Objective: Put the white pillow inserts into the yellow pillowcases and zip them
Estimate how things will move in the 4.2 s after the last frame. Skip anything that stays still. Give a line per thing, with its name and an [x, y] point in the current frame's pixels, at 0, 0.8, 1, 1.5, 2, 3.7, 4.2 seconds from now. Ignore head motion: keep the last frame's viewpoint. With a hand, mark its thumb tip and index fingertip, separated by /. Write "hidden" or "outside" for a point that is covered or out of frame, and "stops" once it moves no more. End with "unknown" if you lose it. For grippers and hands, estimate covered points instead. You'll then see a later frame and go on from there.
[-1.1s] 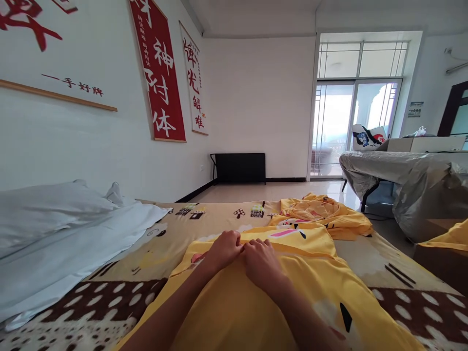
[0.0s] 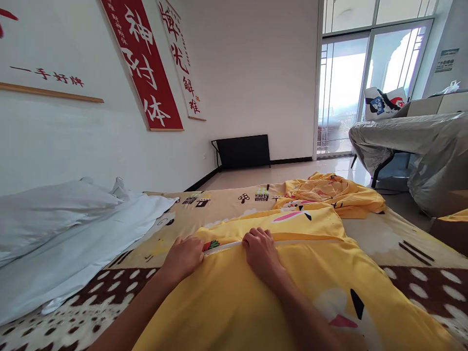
yellow pillow in zippered rabbit-print case: [271, 291] [274, 288] [272, 285] [257, 296] [259, 286] [267, 281] [271, 289]
left hand: [198, 250]/[201, 254] [206, 254]/[207, 259] [208, 252]/[212, 254] [192, 258]/[197, 261] [210, 227]/[214, 233] [206, 241]/[208, 239] [250, 228]/[251, 219]
right hand: [246, 241]/[244, 247] [253, 240]/[250, 231] [253, 241]/[252, 242] [315, 245]/[316, 251] [309, 217]/[310, 220] [331, 224]/[328, 219] [301, 235]/[297, 221]

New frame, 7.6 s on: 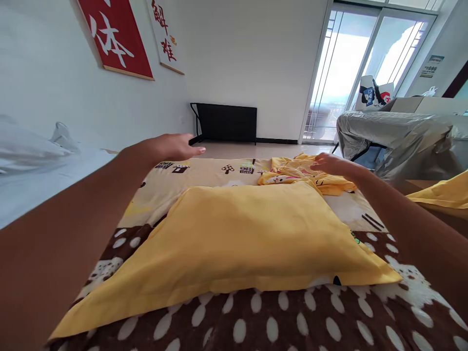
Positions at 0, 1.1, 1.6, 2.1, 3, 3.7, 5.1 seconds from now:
yellow pillow in zippered rabbit-print case: [245, 239] [251, 238] [252, 244] [251, 237] [255, 239] [252, 240] [249, 245]
left hand: [205, 147]/[190, 138] [232, 189]/[232, 196] unknown

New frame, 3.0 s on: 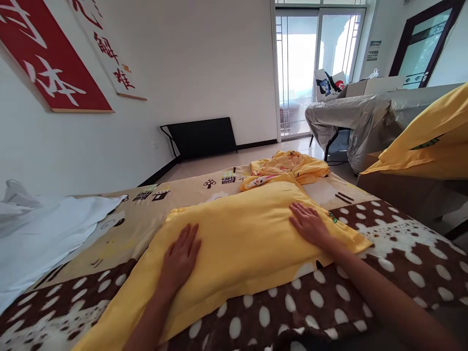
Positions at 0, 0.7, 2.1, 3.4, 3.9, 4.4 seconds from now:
yellow pillow in zippered rabbit-print case: [241, 244] [238, 245] [235, 251] [234, 249] [244, 234] [241, 236]
left hand: [198, 242]/[198, 227] [157, 267]/[158, 261] [151, 280]/[153, 270] [167, 236]/[170, 229] unknown
right hand: [293, 218]/[291, 207] [318, 217]/[316, 212] [319, 218]/[315, 215] [283, 204]/[280, 197] [252, 190]/[254, 196] [282, 182]/[281, 184]

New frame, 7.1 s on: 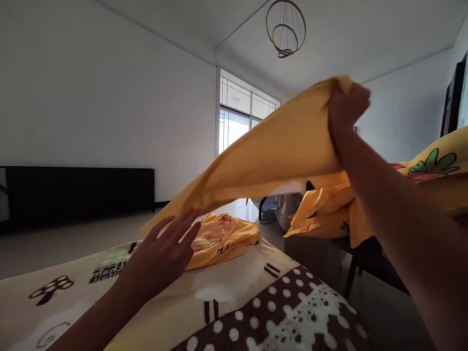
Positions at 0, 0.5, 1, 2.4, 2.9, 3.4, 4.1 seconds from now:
yellow pillow in zippered rabbit-print case: [271, 151] [391, 159] [333, 181] hidden hidden hidden hidden
empty yellow printed pillowcase: [216, 231] [216, 231] [216, 231] [114, 255] outside outside outside
left hand: [196, 248]/[203, 234] [117, 321]/[133, 313] outside outside/[53, 335] outside outside outside
right hand: [329, 79]/[328, 109] [386, 149]/[403, 156] [293, 161]/[303, 163] [100, 246]/[89, 242] outside outside [196, 282]/[205, 270]

